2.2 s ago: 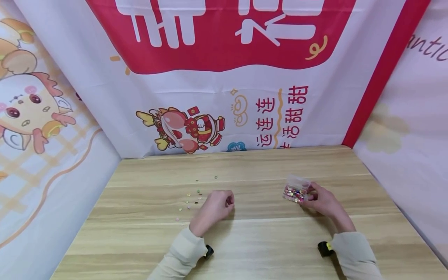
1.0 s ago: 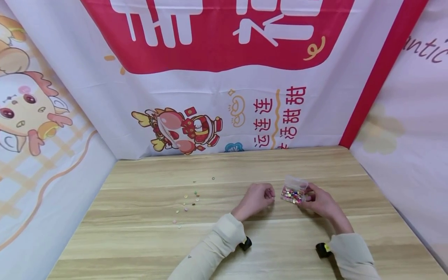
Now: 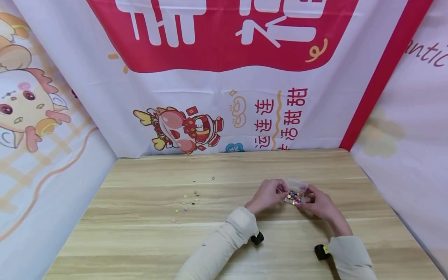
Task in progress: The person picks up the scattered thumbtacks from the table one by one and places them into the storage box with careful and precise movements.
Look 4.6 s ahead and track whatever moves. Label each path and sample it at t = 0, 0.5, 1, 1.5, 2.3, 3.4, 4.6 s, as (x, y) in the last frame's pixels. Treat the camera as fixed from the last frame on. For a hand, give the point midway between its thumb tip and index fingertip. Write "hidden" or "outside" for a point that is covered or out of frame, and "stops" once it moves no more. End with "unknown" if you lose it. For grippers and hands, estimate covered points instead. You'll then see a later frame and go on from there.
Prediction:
pale thumbtack: (178, 226) (178, 226) hidden hidden hidden (179, 224) (225, 206)
left hand: (283, 194) (262, 193) (222, 197) (184, 208) (176, 225) (177, 225) (223, 207)

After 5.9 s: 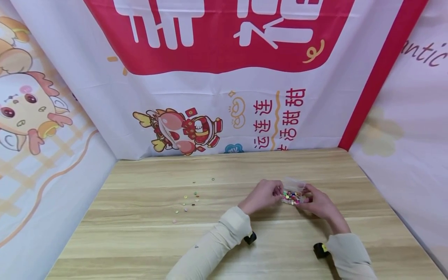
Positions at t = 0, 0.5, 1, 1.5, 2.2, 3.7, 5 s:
dark metallic thumbtack: (213, 179) (213, 179) (213, 179) (213, 179) hidden (217, 181) (265, 194)
left hand: (278, 196) (282, 193) (272, 192) (236, 187) (211, 179) (213, 182) (261, 194)

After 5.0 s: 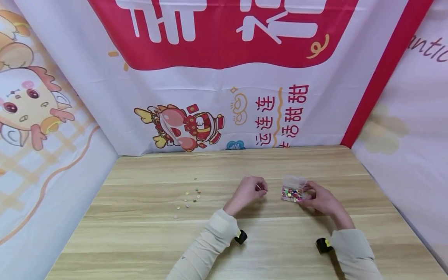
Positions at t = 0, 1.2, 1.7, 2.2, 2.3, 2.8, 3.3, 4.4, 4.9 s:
dark metallic thumbtack: (267, 191) (287, 192) hidden hidden hidden hidden hidden hidden hidden
left hand: (263, 191) (283, 191) (279, 188) (251, 184) (243, 185) (207, 193) (195, 197) (195, 197) (200, 192)

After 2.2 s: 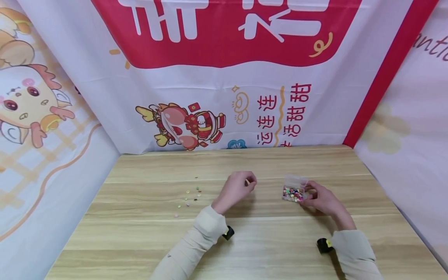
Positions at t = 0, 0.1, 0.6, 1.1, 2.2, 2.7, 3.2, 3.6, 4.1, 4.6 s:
cream thumbtack: (199, 194) (199, 194) hidden hidden (200, 196) (205, 193) (224, 192) (245, 192) (269, 194) (279, 192)
left hand: (252, 183) (244, 184) (208, 192) (196, 196) (196, 196) (201, 191) (221, 191) (243, 191) (265, 192) (276, 192)

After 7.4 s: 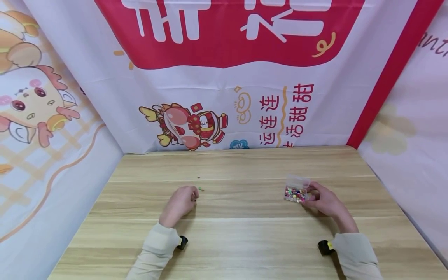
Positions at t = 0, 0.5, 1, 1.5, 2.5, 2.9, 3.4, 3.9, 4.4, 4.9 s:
black thumbtack: (197, 200) (197, 199) (212, 199) (241, 197) (279, 195) (287, 192) hidden hidden hidden hidden
left hand: (194, 200) (195, 199) (208, 199) (237, 195) (275, 194) (283, 192) (283, 190) (260, 187) (223, 189) (197, 196)

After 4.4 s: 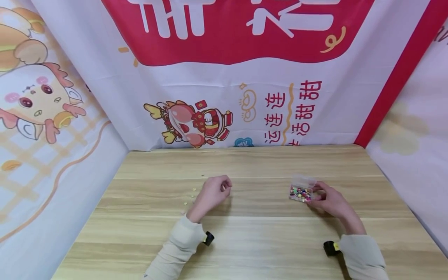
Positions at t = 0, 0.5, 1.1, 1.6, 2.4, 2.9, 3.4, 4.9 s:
lilac thumbtack: hidden hidden hidden (199, 203) (227, 201) (250, 200) (273, 200) (293, 186)
left hand: (227, 188) (201, 194) (193, 202) (195, 204) (223, 201) (247, 200) (269, 200) (288, 184)

